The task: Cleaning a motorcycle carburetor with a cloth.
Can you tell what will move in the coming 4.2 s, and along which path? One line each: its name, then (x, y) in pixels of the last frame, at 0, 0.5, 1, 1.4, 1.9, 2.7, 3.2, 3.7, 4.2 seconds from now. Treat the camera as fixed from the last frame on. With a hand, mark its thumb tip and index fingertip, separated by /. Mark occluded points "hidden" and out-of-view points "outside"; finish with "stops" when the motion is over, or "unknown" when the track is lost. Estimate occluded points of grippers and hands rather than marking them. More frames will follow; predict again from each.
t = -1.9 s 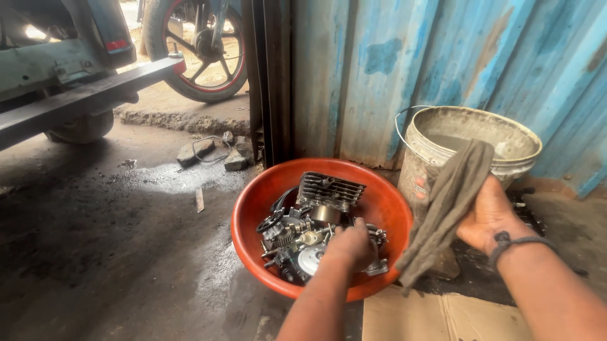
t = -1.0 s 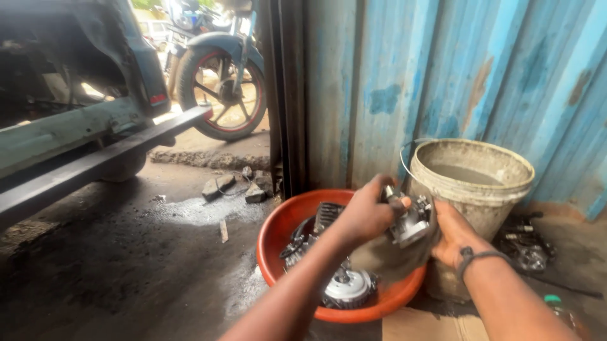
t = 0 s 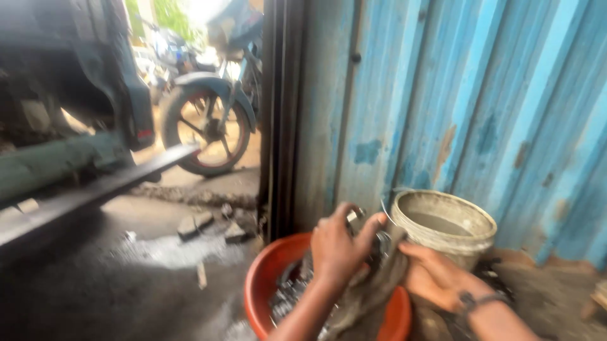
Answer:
olive-brown cloth: (372, 284) (440, 230) (332, 289) (354, 298) (375, 270) (362, 275) (355, 295) (345, 294) (359, 291)
metal carburetor with rubber collar: (372, 237) (336, 233) (341, 239) (337, 244) (317, 249) (354, 234) (336, 249) (321, 249) (337, 253)
left hand: (383, 216)/(355, 210) (323, 198)/(332, 216) (335, 210)/(343, 218) (333, 223)/(340, 232) (310, 221)/(319, 235) (346, 197)/(340, 199) (327, 216)/(329, 228) (316, 217)/(321, 229) (329, 226)/(334, 237)
right hand: (394, 241)/(373, 234) (445, 205)/(430, 212) (376, 259)/(370, 246) (369, 261)/(363, 250) (402, 240)/(398, 238) (386, 206)/(352, 218) (353, 272)/(358, 244) (368, 303)/(363, 255) (373, 283)/(371, 267)

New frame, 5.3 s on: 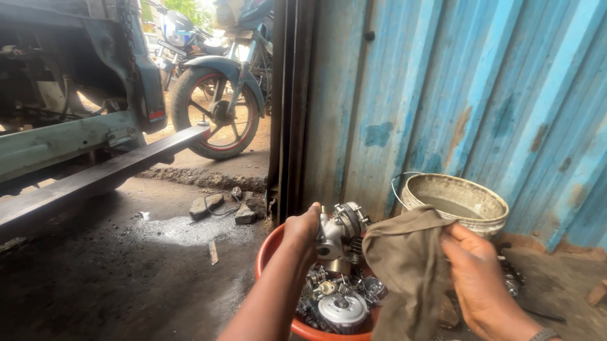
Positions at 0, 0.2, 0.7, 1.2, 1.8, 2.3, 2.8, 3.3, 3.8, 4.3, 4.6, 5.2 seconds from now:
olive-brown cloth: (410, 270) (445, 263) (402, 241) (367, 264) (378, 274) (389, 262) (396, 244) (409, 244) (406, 267) (404, 291) (349, 287) (376, 288)
metal carburetor with rubber collar: (337, 232) (332, 229) (396, 218) (367, 218) (369, 218) (355, 241) (345, 230) (324, 213) (332, 222) (334, 234) (336, 240) (361, 240)
left hand: (319, 203)/(327, 219) (310, 204)/(318, 218) (376, 197)/(368, 214) (362, 199)/(364, 217) (366, 197)/(366, 215) (374, 213)/(365, 243) (344, 187)/(351, 219) (309, 168)/(334, 193) (317, 177)/(343, 203) (323, 187)/(342, 216) (340, 194)/(348, 223) (385, 205)/(371, 224)
right hand: (440, 240)/(424, 231) (481, 225)/(467, 213) (406, 214)/(397, 220) (378, 220)/(371, 218) (388, 230)/(389, 224) (377, 232)/(373, 220) (409, 223)/(402, 215) (431, 207)/(407, 210) unknown

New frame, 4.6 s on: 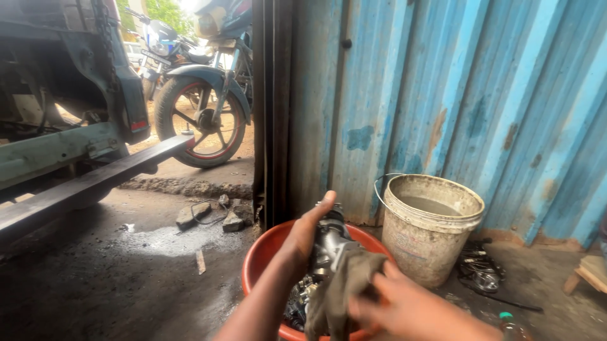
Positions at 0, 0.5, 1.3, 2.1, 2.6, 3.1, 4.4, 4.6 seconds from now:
olive-brown cloth: (343, 289) (371, 288) (344, 303) (374, 289) (357, 310) (375, 302) (385, 281) (399, 268)
metal carburetor with rubber collar: (329, 242) (355, 240) (356, 224) (358, 248) (355, 253) (354, 249) (373, 232) (369, 224)
left hand: (331, 195)/(341, 224) (377, 204)/(364, 224) (374, 200)/(356, 213) (389, 214)/(348, 241) (376, 215)/(358, 243) (368, 207)/(363, 237) (392, 225)/(366, 237) (388, 213)/(346, 221)
right hand: (366, 287)/(365, 282) (370, 313)/(364, 262) (367, 263)/(346, 251) (386, 302)/(394, 281) (389, 297)/(378, 281) (393, 288)/(379, 264) (398, 283)/(399, 254) (396, 281)/(401, 262)

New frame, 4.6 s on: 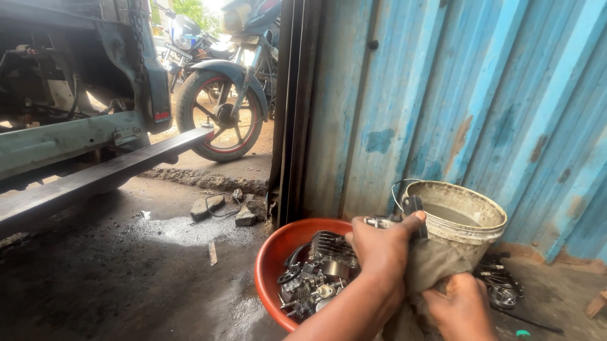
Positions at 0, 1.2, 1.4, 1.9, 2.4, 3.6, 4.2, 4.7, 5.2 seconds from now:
olive-brown cloth: (429, 275) (426, 292) (427, 291) (446, 285) (408, 299) (432, 296) (376, 305) (387, 304) (404, 304)
metal carburetor with rubber collar: (403, 225) (388, 248) (389, 246) (394, 247) (374, 247) (356, 247) (347, 236) (350, 232) (342, 230)
left hand: (426, 215)/(378, 221) (384, 210)/(400, 227) (385, 215)/(399, 230) (390, 213)/(402, 229) (378, 219)/(388, 232) (363, 215)/(386, 227) (349, 202)/(376, 212) (350, 199)/(375, 204) (328, 191)/(338, 198)
right hand: (425, 288)/(431, 268) (430, 272)/(416, 249) (431, 267)/(417, 249) (459, 234)/(455, 233) (409, 268)/(394, 261) (462, 256)/(448, 252) (376, 289)/(359, 274) (387, 296)/(377, 275) (404, 294)/(400, 273)

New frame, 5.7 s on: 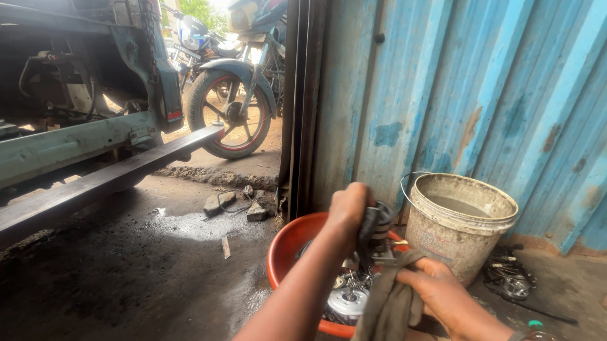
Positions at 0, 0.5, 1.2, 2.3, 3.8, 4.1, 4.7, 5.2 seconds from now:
olive-brown cloth: (389, 303) (396, 308) (424, 312) (420, 318) (424, 311) (404, 326) (438, 307) (423, 321)
metal carburetor with rubber collar: (377, 237) (394, 246) (415, 245) (381, 252) (397, 269) (398, 280) (402, 291) (403, 291)
left hand: (366, 195)/(372, 204) (379, 200)/(371, 206) (411, 201)/(411, 209) (382, 204)/(376, 212) (423, 250)/(409, 247) (429, 247)/(418, 251) (429, 218)/(421, 254) (423, 229)/(417, 245)
right hand: (397, 273)/(390, 267) (405, 278)/(401, 281) (446, 279)/(415, 270) (440, 283)/(432, 280) (424, 270)/(416, 265) (418, 273)/(416, 261) (431, 260)/(425, 249) (420, 269)/(418, 251)

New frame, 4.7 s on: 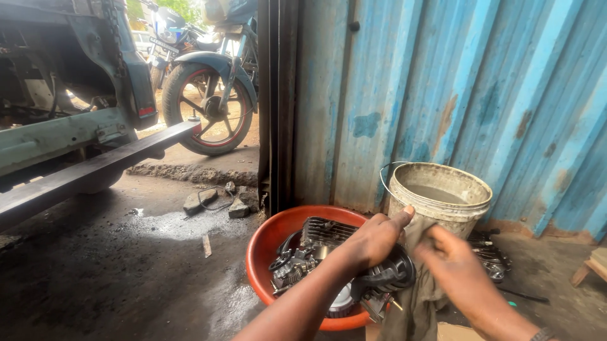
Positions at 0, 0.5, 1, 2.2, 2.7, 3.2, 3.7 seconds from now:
olive-brown cloth: (419, 294) (404, 309) (421, 274) (423, 319) (424, 328) (407, 314) (435, 176)
metal carburetor with rubber collar: (384, 279) (385, 280) (384, 280) (384, 301) (383, 295) (382, 274) (398, 199)
left hand: (409, 207)/(402, 243) (402, 218)/(398, 234) (397, 217)/(397, 239) (404, 226)/(407, 256) (410, 224)/(410, 267) (413, 266)/(402, 258) (367, 165)/(382, 169)
right hand: (412, 248)/(406, 237) (401, 257)/(399, 240) (414, 246)/(409, 236) (397, 274)/(392, 263) (403, 282)/(389, 287) (438, 261)/(426, 259) (454, 169)/(430, 162)

